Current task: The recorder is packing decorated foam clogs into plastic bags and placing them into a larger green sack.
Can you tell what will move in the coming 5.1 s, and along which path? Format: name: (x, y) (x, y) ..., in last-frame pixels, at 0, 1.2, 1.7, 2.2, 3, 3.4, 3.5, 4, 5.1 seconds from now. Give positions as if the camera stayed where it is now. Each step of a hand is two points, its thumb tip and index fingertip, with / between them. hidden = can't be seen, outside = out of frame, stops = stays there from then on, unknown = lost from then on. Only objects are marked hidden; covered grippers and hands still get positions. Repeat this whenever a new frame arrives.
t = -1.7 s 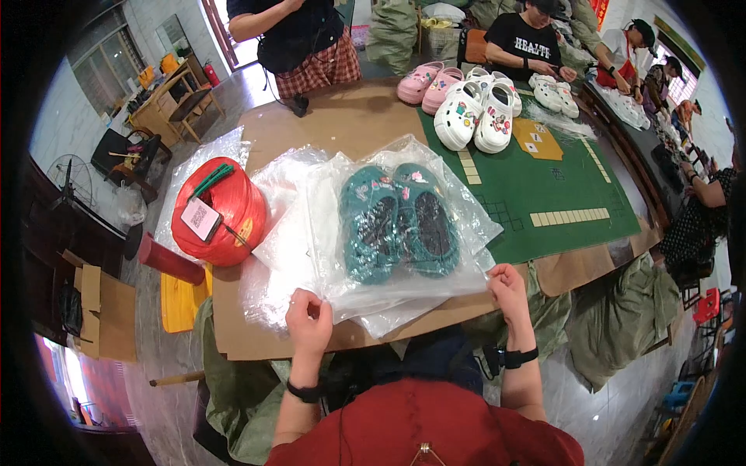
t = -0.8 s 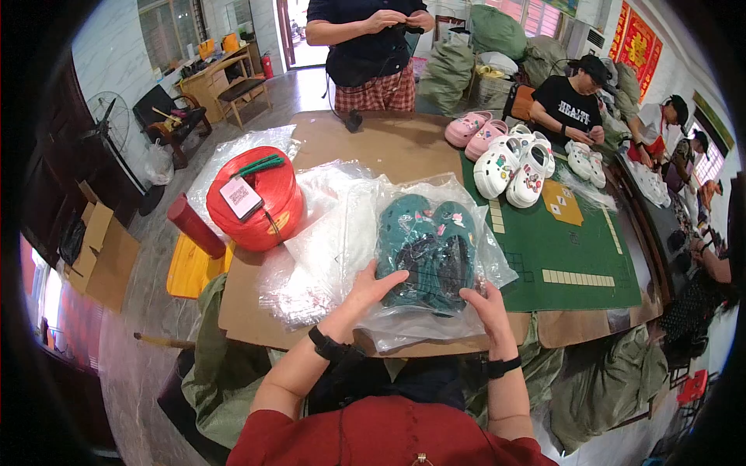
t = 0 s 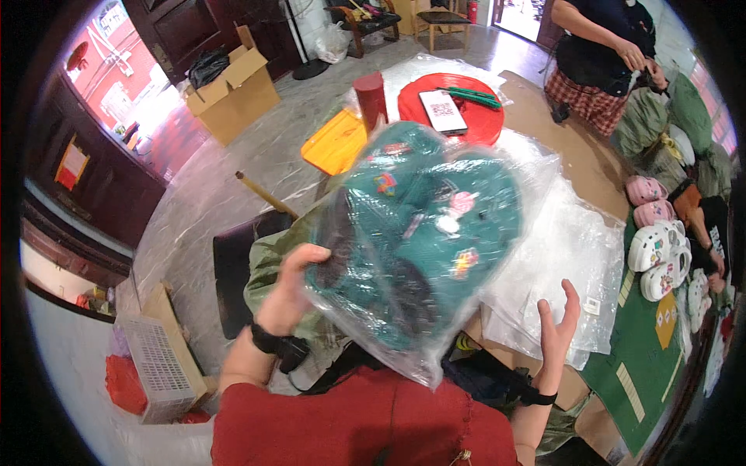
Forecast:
teal clogs in a clear plastic bag: (414, 239) (354, 259) hidden hidden hidden hidden hidden hidden hidden
pair of white clogs with colorful charms: (659, 260) (659, 260) (659, 260) (659, 260) (659, 260) (655, 259) (655, 258) (647, 313) (613, 362)
clear plastic bag with a barcode label: (562, 285) (562, 285) (562, 285) (562, 285) (562, 285) (562, 285) (562, 285) (555, 292) (544, 261)
left hand: (321, 249)/(345, 242) (325, 235)/(339, 234) (356, 313)/(354, 305) (463, 323)/(479, 289) (494, 323)/(513, 299) (489, 326)/(510, 303) (489, 326)/(509, 303) (497, 311)/(513, 302) (557, 210)/(573, 214)
right hand: (542, 306)/(565, 284) (515, 318)/(540, 299) (515, 318)/(543, 301) (498, 306)/(528, 291) (661, 279)/(671, 276) (650, 264)/(662, 259) (650, 261)/(662, 258) (662, 320)/(657, 326) (625, 370)/(629, 365)

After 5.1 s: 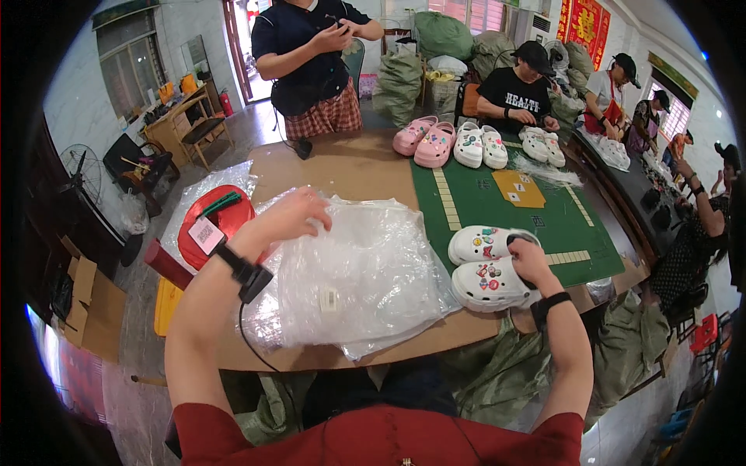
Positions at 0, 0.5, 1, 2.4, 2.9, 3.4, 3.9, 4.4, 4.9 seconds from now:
pair of white clogs with colorful charms: (494, 268) (474, 304) (476, 304) (439, 349) (438, 334) (433, 333) (417, 319) (389, 305) (393, 307)
clear plastic bag with a barcode label: (356, 270) (352, 263) (348, 258) (395, 255) (398, 252) (387, 258) (380, 255) stops
left hand: (314, 237)/(328, 228) (413, 315)/(396, 289) (371, 320)/(368, 299) (388, 298)/(395, 288) (398, 308)/(408, 292) (405, 315)/(414, 299) (402, 326)/(413, 308) (372, 317)/(343, 273) (370, 317)/(338, 288)
right hand: (513, 259)/(512, 254) (491, 300)/(502, 299) (489, 314)/(502, 313) (459, 355)/(460, 341) (450, 345)/(461, 343) (438, 340)/(445, 334) (422, 330)/(430, 323) (391, 312)/(404, 303) (440, 294)/(440, 279)

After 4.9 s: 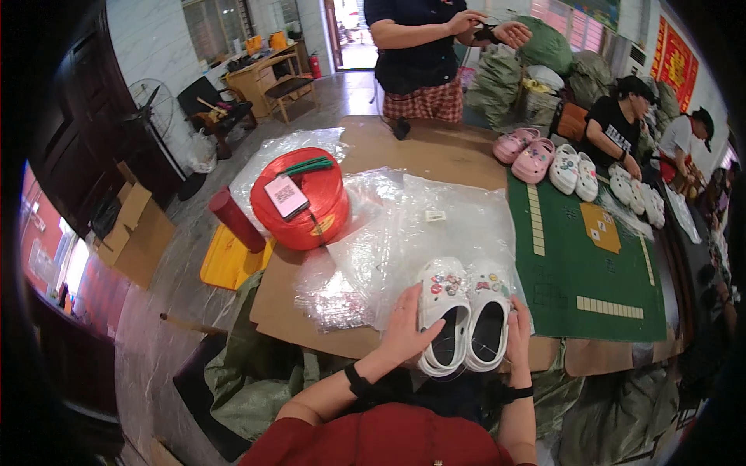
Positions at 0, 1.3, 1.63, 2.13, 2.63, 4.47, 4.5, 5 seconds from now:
pair of white clogs with colorful charms: (464, 317) (463, 300) (458, 305) (461, 290) (472, 284) (470, 269) (470, 269) (466, 279)
clear plastic bag with a barcode label: (455, 256) (465, 275) (461, 283) (464, 282) (475, 276) (467, 280) stops
left hand: (440, 322)/(417, 285) (413, 287)/(408, 305) (413, 358)/(421, 294) (426, 343)/(416, 292) (438, 336)/(435, 310) (403, 319)/(421, 286) (404, 318)/(422, 286) (404, 319)/(407, 287)
right hand: (510, 314)/(514, 299) (523, 300)/(513, 300) (494, 360)/(507, 323) (488, 339)/(504, 326) (482, 341)/(493, 337) (484, 332)/(507, 307) (486, 330)/(507, 306) (485, 346)/(497, 320)

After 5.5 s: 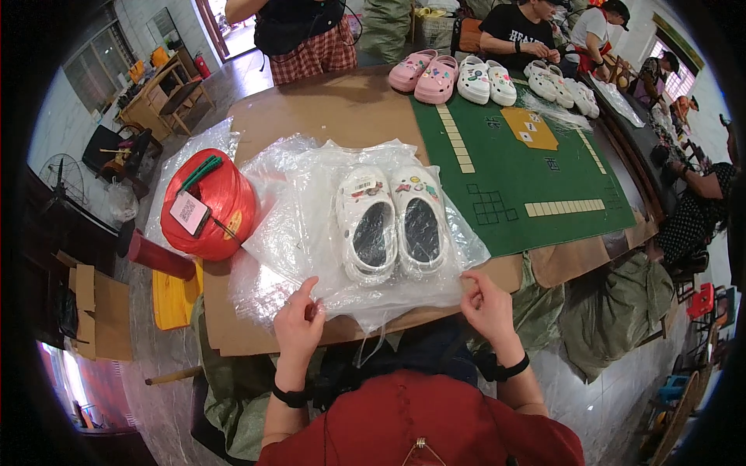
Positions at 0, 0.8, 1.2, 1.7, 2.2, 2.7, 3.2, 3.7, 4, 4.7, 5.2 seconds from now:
clear plastic bag with a barcode label: (387, 235) (393, 238) (392, 238) (388, 240) (389, 243) (390, 238) (389, 238) (393, 236) (394, 234) (397, 237) (399, 225)
left hand: (321, 306)/(315, 278) (315, 310)/(313, 291) (319, 310)/(315, 288) (320, 309)/(314, 288) (338, 333)/(335, 319) (407, 314)/(413, 301) (369, 333)/(375, 323) (365, 291)/(373, 260) (362, 293)/(353, 249) (372, 273)/(355, 261) (360, 288)/(335, 250)
right hand: (457, 307)/(464, 276) (480, 300)/(485, 294) (475, 302)/(479, 295) (404, 333)/(388, 315) (426, 322)/(414, 314) (433, 312)/(430, 303) (438, 327)/(434, 320) (433, 271)/(444, 245) (440, 274)/(451, 243) (439, 263)/(446, 246) (448, 274)/(460, 239)

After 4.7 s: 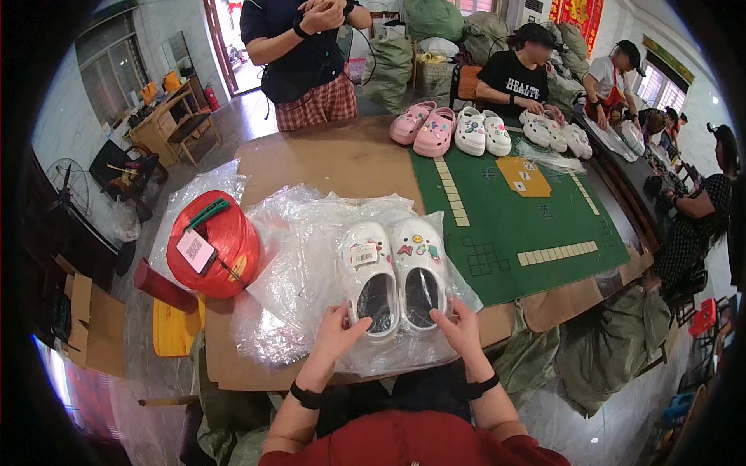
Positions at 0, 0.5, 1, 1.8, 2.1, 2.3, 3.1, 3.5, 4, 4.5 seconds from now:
pair of white clogs with colorful charms: (394, 277) (396, 266) (392, 280) (379, 281) (244, 361) (203, 429) (234, 453) (257, 407) stops
clear plastic bag with a barcode label: (394, 288) (395, 279) (390, 294) (376, 311) (244, 388) (209, 442) (239, 464) (263, 414) (260, 405) (260, 405)
large green woven sack: (237, 419) (237, 419) (237, 419) (237, 419) (237, 419) (237, 419) (237, 419) (237, 419) (240, 417) (250, 428)
left hand: (370, 322)/(353, 309) (357, 336)/(335, 299) (368, 332)/(345, 300) (323, 339)/(334, 328) (245, 431)/(219, 411) outside/(165, 459) (202, 462)/(213, 461) (225, 397)/(239, 394) (265, 410)/(263, 411) outside
right hand: (434, 313)/(441, 297) (441, 324)/(453, 291) (434, 318)/(448, 288) (456, 300)/(438, 293) (422, 311)/(422, 290) (420, 312)/(420, 293) (420, 316)/(418, 299) (420, 320)/(418, 306) stops

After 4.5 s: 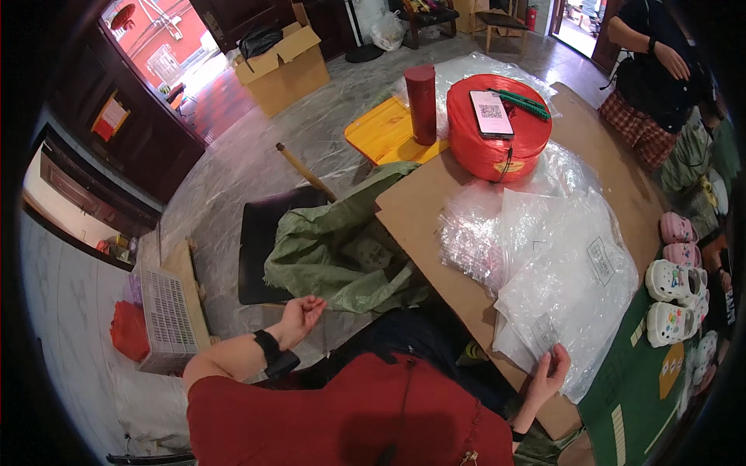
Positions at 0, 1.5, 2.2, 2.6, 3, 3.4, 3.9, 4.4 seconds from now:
left hand: (312, 304)/(314, 299) (338, 317)/(332, 311) (380, 307)/(372, 279) (506, 341)/(530, 325) (514, 319)/(538, 297) stops
right hand: (548, 356)/(555, 348) (548, 353)/(553, 348) (541, 354)/(548, 350) (527, 349)/(540, 344) (516, 338)/(531, 331) (517, 334)/(532, 330) (523, 339)/(537, 333) (534, 345)/(544, 343)

